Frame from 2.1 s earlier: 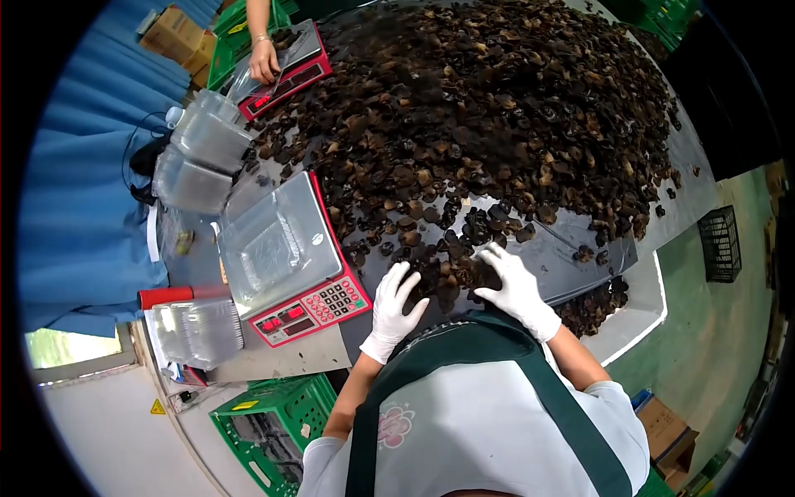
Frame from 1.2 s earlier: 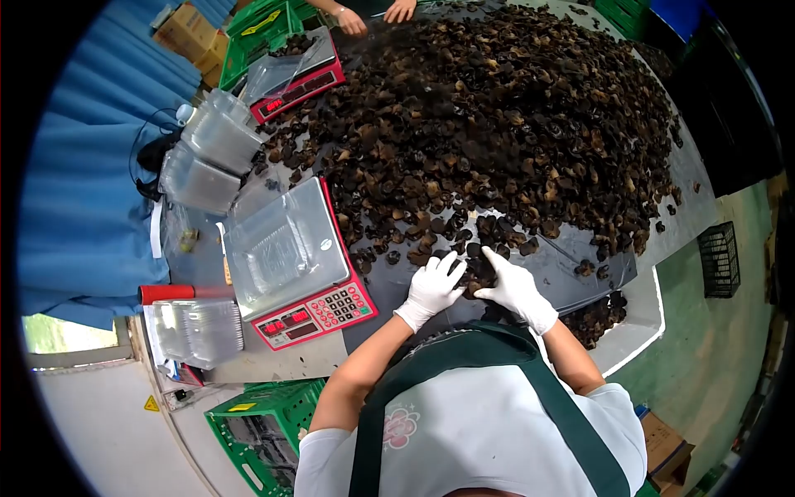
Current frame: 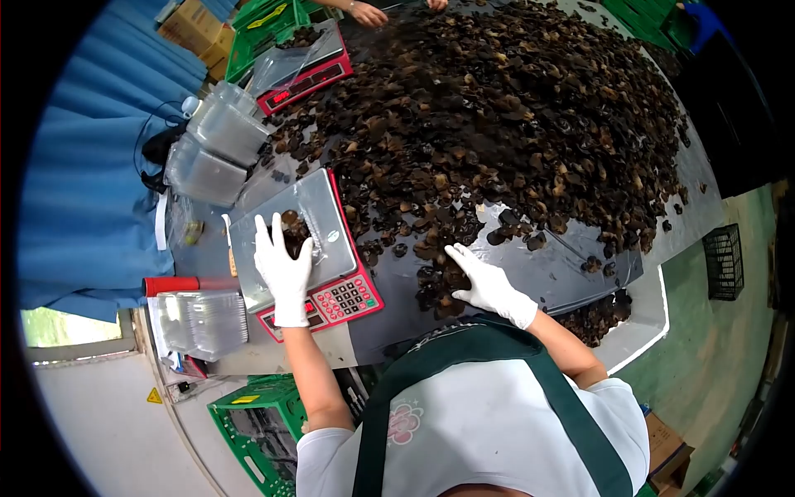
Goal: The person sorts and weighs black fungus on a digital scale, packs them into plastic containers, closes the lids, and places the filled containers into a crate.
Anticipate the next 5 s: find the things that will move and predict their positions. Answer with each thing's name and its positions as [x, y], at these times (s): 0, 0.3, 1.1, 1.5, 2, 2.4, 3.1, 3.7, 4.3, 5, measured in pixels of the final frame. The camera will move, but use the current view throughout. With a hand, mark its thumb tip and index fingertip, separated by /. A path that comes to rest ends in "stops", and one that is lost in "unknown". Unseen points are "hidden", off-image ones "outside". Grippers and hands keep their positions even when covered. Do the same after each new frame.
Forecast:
handful of black fungus: [441, 286] [441, 286] [465, 284] [480, 282] [428, 262] [279, 241] hidden hidden hidden hidden
handful of black fungus: hidden hidden hidden hidden hidden hidden hidden [429, 239] [376, 242] [232, 256]
left hand: [308, 241]/[279, 216] [426, 300]/[409, 259] [468, 308]/[471, 266] [478, 293]/[499, 266] [434, 264]/[432, 245] [287, 242]/[273, 221] [470, 284]/[455, 240] [439, 253]/[433, 238] [355, 229]/[363, 220] [210, 257]/[218, 241]
right hand: [457, 295]/[452, 245] [494, 304]/[499, 246] [483, 285]/[469, 259] [496, 287]/[492, 240] [503, 280]/[501, 240] [498, 275]/[497, 242] [492, 267]/[489, 248] [492, 263]/[488, 249] [490, 262]/[487, 249] [488, 260]/[490, 243]

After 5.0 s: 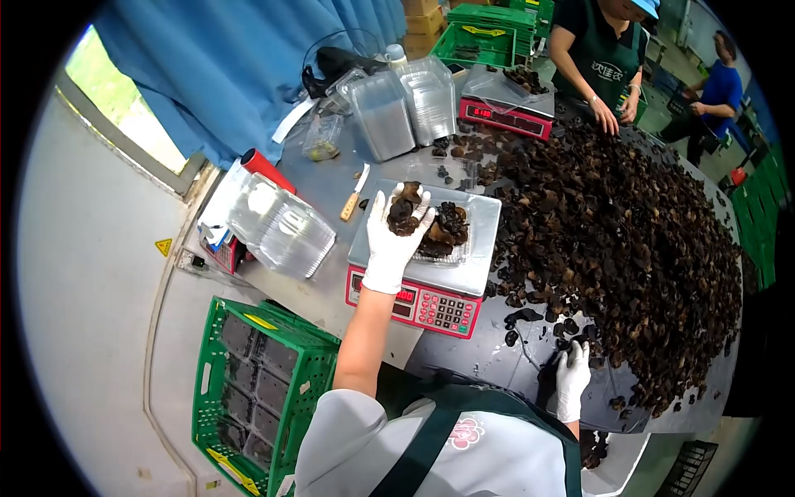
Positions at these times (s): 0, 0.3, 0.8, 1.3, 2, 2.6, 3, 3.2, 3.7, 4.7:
clear plastic clamshell container: [440, 231] [440, 231] [440, 231] [440, 231] [440, 231] [440, 231] [440, 231] [428, 226] stops
left hand: [379, 193]/[399, 188] [374, 192]/[398, 186] [390, 195]/[394, 190] [342, 203]/[349, 198] [358, 209]/[364, 204] [362, 179]/[367, 174] [396, 154]/[401, 152] [383, 150]/[392, 147] [373, 189]/[377, 186] [389, 244]/[391, 239]
right hand: [563, 354]/[573, 343] [523, 328]/[532, 312] [504, 322]/[517, 307] [521, 314]/[522, 307] [446, 218]/[445, 204] [514, 226]/[517, 214] [517, 237]/[520, 227] [514, 237]/[517, 228] [493, 235]/[498, 224] [470, 250]/[470, 252]

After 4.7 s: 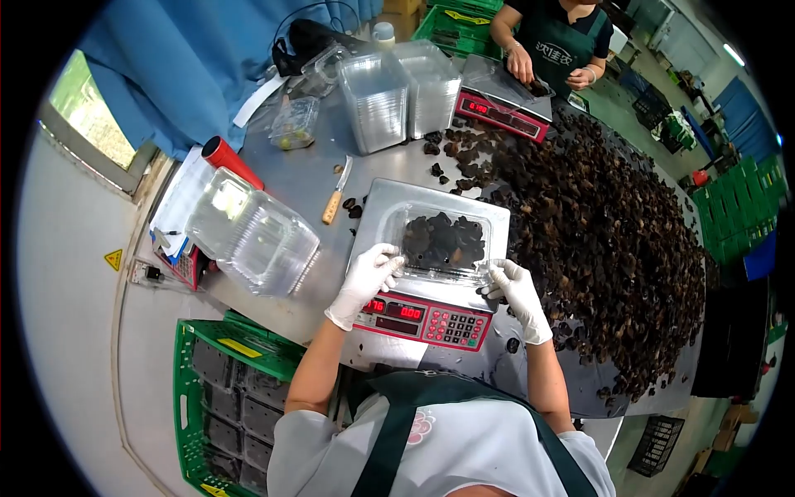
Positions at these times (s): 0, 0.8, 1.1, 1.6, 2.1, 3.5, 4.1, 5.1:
clear plastic clamshell container: [442, 244] [441, 274] [414, 352] [365, 395] [239, 403] hidden hidden hidden
clear plastic clamshell container: hidden hidden hidden hidden hidden hidden [395, 196] [448, 253]
left hand: [400, 261]/[398, 253] [391, 298]/[388, 285] [363, 320]/[362, 310] [311, 371]/[296, 355] [221, 424]/[226, 400] [291, 254]/[292, 246] [409, 274]/[413, 263] [546, 367]/[567, 340]
right hand: [489, 267]/[484, 267] [482, 308]/[486, 299] [476, 326]/[478, 331] [422, 354]/[422, 360] [349, 420]/[338, 408] [479, 384]/[476, 373] [513, 400]/[509, 391] [552, 365]/[552, 362]

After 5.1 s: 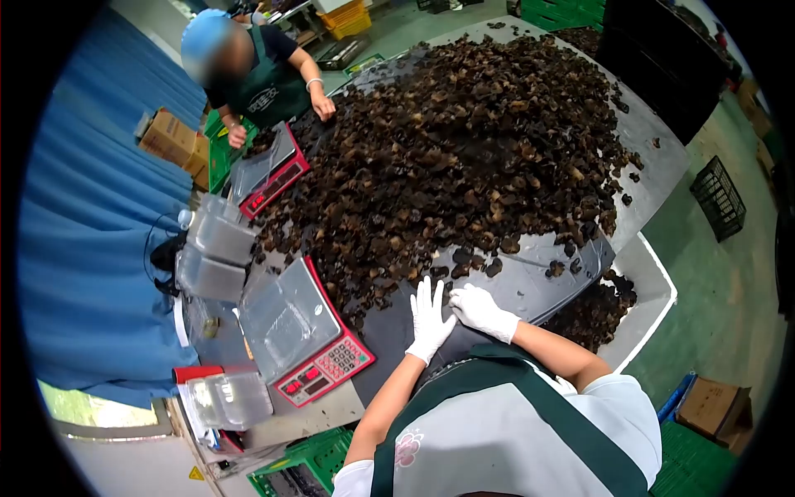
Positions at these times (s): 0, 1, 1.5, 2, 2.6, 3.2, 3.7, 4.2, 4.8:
handful of black fungus: hidden hidden hidden hidden hidden [457, 321] [463, 316] [437, 318] [345, 314]
left hand: [453, 314]/[440, 281] [476, 240]/[465, 216] [446, 307]/[438, 291] [462, 270]/[448, 237] [446, 297]/[432, 270] [439, 339]/[433, 318] [455, 347]/[441, 304] [435, 330]/[434, 305] [351, 305]/[338, 296]
right hand: [454, 310]/[454, 306] [484, 235]/[492, 212] [466, 311]/[463, 299] [471, 228]/[475, 207] [481, 286]/[478, 272] [485, 325]/[478, 305] [484, 332]/[471, 289] [442, 331]/[432, 291] [480, 298]/[477, 268]

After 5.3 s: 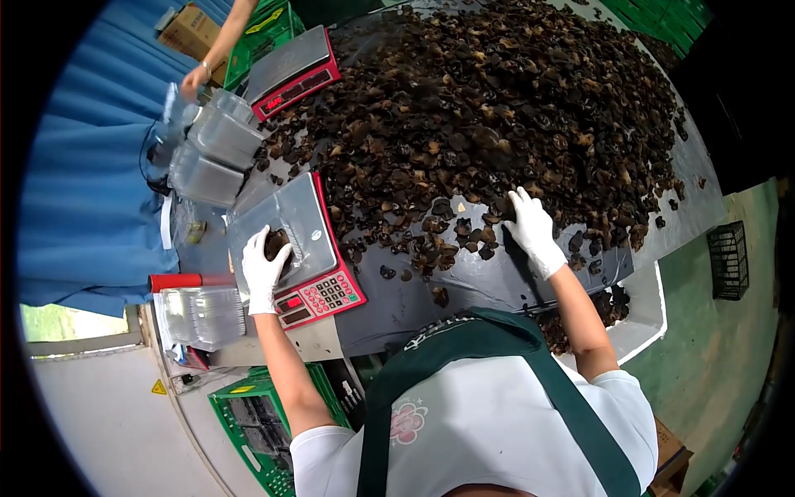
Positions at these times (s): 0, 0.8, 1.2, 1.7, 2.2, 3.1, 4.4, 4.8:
handful of black fungus: hidden hidden hidden [421, 227] [422, 222] [306, 252] [223, 269] hidden
left hand: [289, 248]/[267, 228] [457, 258]/[429, 206] [451, 245]/[441, 222] [446, 245]/[431, 220] [438, 229]/[432, 212] [288, 238]/[301, 228] [227, 275]/[221, 270] [210, 285]/[205, 280]
right hand: [510, 222]/[513, 192] [489, 229]/[489, 208] [500, 233]/[498, 217] [500, 232]/[498, 219] [500, 233]/[497, 220] [428, 268]/[422, 254] [355, 254]/[344, 241] [387, 218]/[385, 196]

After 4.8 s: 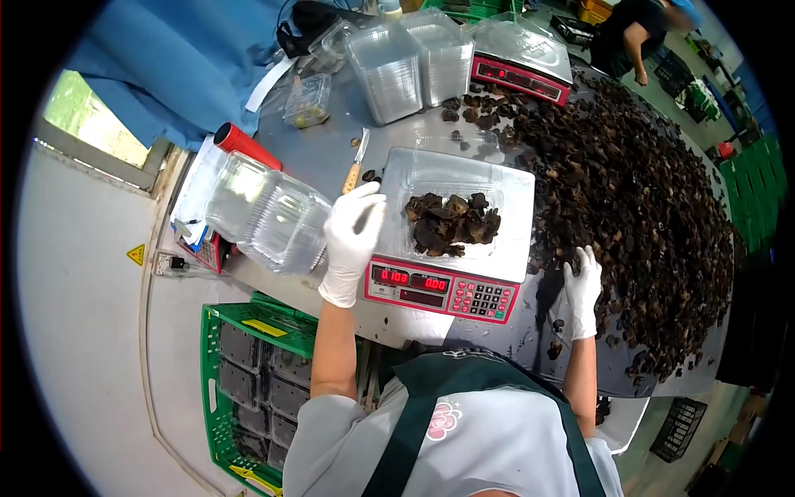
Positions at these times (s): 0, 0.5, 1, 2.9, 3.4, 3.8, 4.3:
small bunch of black fungus: hidden hidden hidden hidden [564, 235] [578, 229] [563, 215]
left hand: [382, 209]/[380, 199] [386, 216]/[382, 203] [426, 197]/[431, 187] unknown

